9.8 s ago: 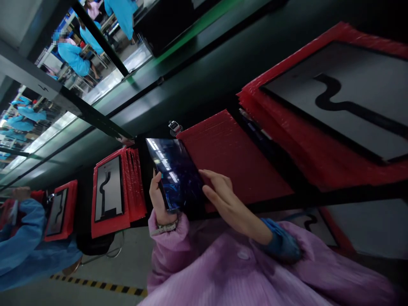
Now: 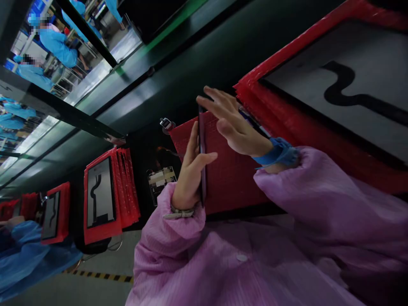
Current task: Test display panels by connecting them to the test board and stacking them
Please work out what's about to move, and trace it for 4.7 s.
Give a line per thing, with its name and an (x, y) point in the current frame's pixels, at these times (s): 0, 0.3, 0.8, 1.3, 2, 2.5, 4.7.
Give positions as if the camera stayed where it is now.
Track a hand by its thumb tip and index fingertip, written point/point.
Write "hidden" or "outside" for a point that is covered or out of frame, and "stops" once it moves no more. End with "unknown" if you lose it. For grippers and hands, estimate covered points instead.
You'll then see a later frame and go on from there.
display panel with black flex cable: (202, 153) (205, 165) (193, 168) (201, 164) (208, 161) (96, 203) (96, 203)
red bubble wrap sleeve: (226, 170) (226, 170) (226, 170) (226, 170) (226, 170) (226, 170) (102, 209)
left hand: (214, 150)/(206, 120) (175, 185)/(177, 176) (183, 199)/(179, 187) (211, 209)/(201, 187) (186, 194)/(191, 187) (179, 167)/(181, 173) (87, 211)/(75, 209)
right hand: (216, 124)/(194, 100) (224, 133)/(194, 116) (221, 136)/(195, 118) unknown

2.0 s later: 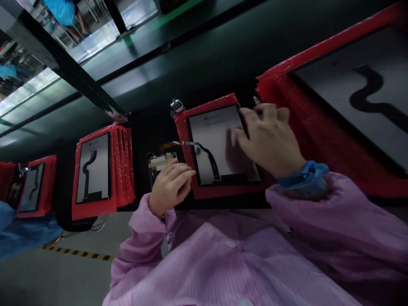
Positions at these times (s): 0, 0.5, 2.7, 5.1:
display panel with black flex cable: (221, 146) (93, 168) stops
red bubble wrap sleeve: (221, 150) (221, 150) (96, 184) (94, 170)
red bubble wrap sleeve: (356, 100) (356, 100) (356, 100) outside
left hand: (189, 178)/(196, 172) (184, 151)/(184, 158) (76, 185)/(62, 182) (375, 126)/(339, 145)
right hand: (234, 130)/(236, 111) (190, 152)/(189, 157) (197, 165)/(195, 156) unknown

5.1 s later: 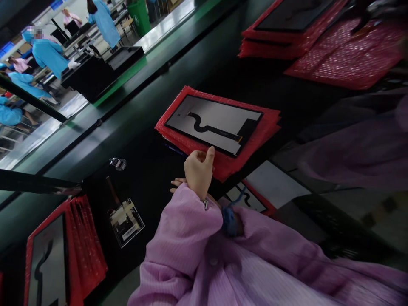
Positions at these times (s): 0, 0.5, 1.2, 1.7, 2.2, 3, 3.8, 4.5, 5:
display panel with black flex cable: (214, 124) (203, 133) (164, 195) (157, 184) (153, 182) stops
red bubble wrap sleeve: (214, 128) (203, 137) (165, 199) (159, 187) (156, 183) stops
orange test ribbon cable: (112, 190) (112, 190) (112, 190) (112, 190) (110, 188) (129, 192) (143, 193) stops
left hand: (214, 146)/(210, 159) (186, 147)/(187, 155) (157, 217)/(150, 207) (120, 202)/(115, 197) (113, 189)/(103, 186) (127, 191)/(133, 195) (141, 195)/(145, 201) (143, 195)/(145, 203) (144, 195)/(147, 197)

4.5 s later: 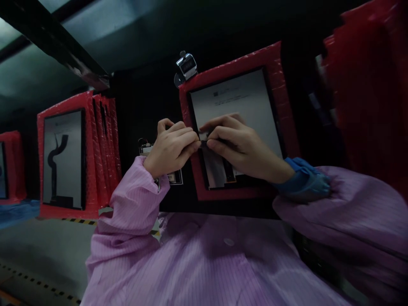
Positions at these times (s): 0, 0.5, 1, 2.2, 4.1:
display panel with black flex cable: (235, 128) (235, 128) (235, 128) (232, 131) (214, 125)
orange test ribbon cable: (200, 138) (200, 138) (181, 128) (169, 128) hidden
left hand: (203, 141)/(192, 150) (205, 141)/(200, 143) (183, 145)/(182, 133) (203, 185)/(202, 165) unknown
right hand: (207, 141)/(210, 151) (206, 142)/(207, 148) (212, 137)/(202, 136) (279, 154)/(274, 139) unknown

